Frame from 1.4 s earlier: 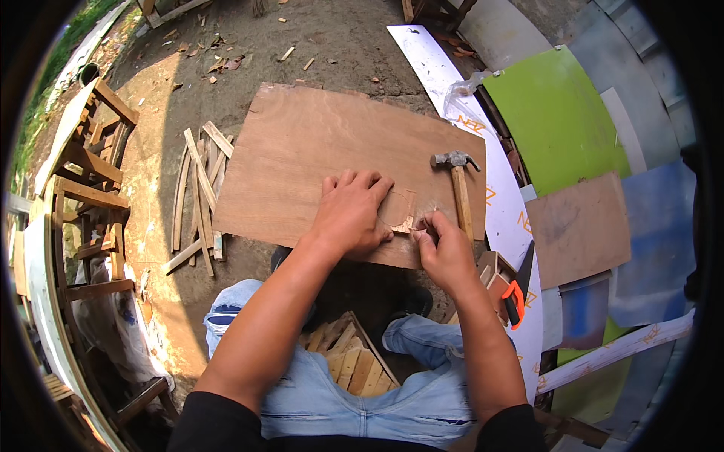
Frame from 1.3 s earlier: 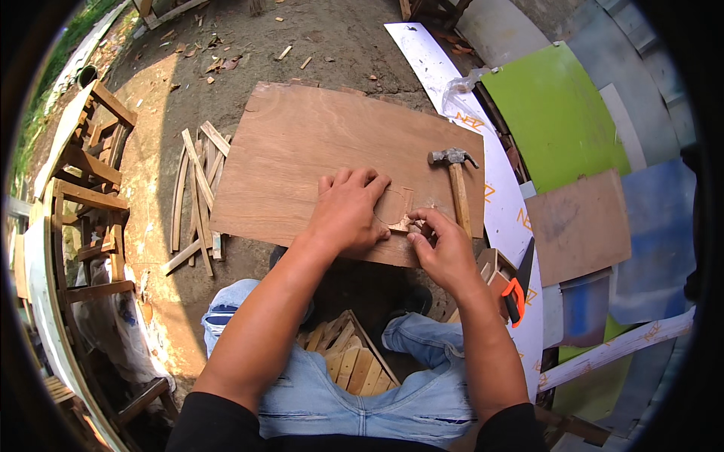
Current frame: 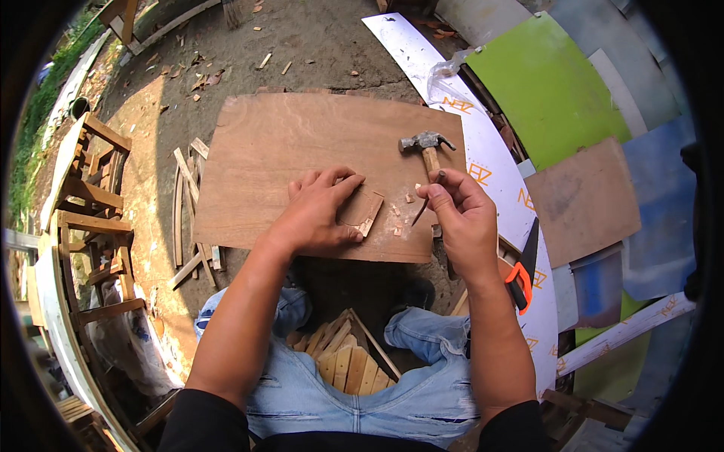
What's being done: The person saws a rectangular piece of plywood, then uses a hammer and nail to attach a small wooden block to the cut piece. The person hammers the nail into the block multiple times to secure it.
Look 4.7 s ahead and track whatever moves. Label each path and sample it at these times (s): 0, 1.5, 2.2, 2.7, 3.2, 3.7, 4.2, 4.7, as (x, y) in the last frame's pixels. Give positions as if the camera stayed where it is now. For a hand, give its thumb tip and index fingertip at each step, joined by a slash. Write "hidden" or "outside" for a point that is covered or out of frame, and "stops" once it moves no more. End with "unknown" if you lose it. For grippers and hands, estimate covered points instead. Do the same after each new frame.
claw hammer with wooden handle: (433, 168) (433, 168) (433, 168) (450, 164) (448, 192) (531, 139) (464, 176) (458, 173)
long dark nail: (422, 209) (386, 201) (393, 186) (398, 186) (396, 186) stops
small chipped wooden block: (363, 212) (365, 213) (366, 225) stops
left hand: (354, 242)/(359, 179) (359, 239)/(362, 179) (380, 204)/(382, 195) stops
right hand: (431, 187)/(429, 177) (400, 188)/(403, 181) (431, 210)/(450, 186) (458, 220)/(465, 181) (490, 257)/(486, 195) (512, 238)/(533, 159) (493, 251)/(490, 179) (478, 233)/(481, 174)

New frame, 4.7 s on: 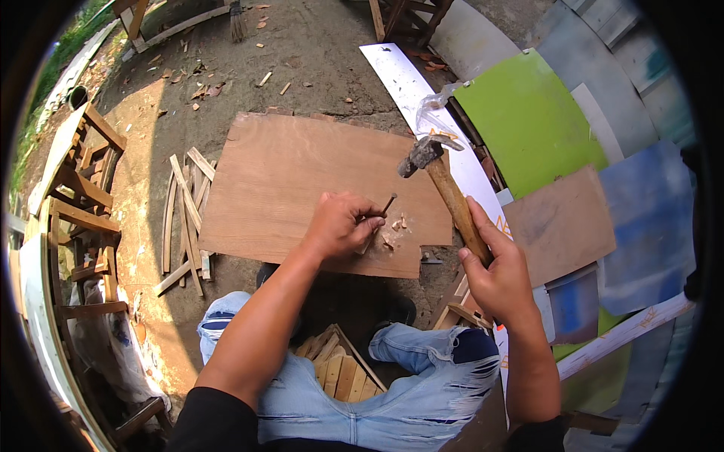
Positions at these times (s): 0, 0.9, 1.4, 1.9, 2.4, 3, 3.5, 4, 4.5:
claw hammer with wooden handle: (450, 197) (417, 183) stops
long dark nail: (387, 207) (382, 216) (381, 216) (386, 214) (396, 220) (409, 228) (393, 221) (388, 225) (386, 222)
small chipped wooden block: (364, 243) (361, 234) (363, 235) (369, 213) (364, 207) (358, 237) stops
left hand: (379, 224)/(379, 216) (348, 258)/(364, 207) (349, 261)/(365, 208) (366, 236)/(360, 187) (368, 234)/(359, 183) (342, 263)/(363, 209) stops
right hand: (463, 248)/(466, 199) (391, 197)/(392, 196) (388, 190)/(390, 181) (381, 220)/(389, 214) (386, 220)/(392, 214) (427, 208)/(425, 199) (406, 215)/(405, 205) (401, 217)/(399, 211) (396, 218)/(396, 211)

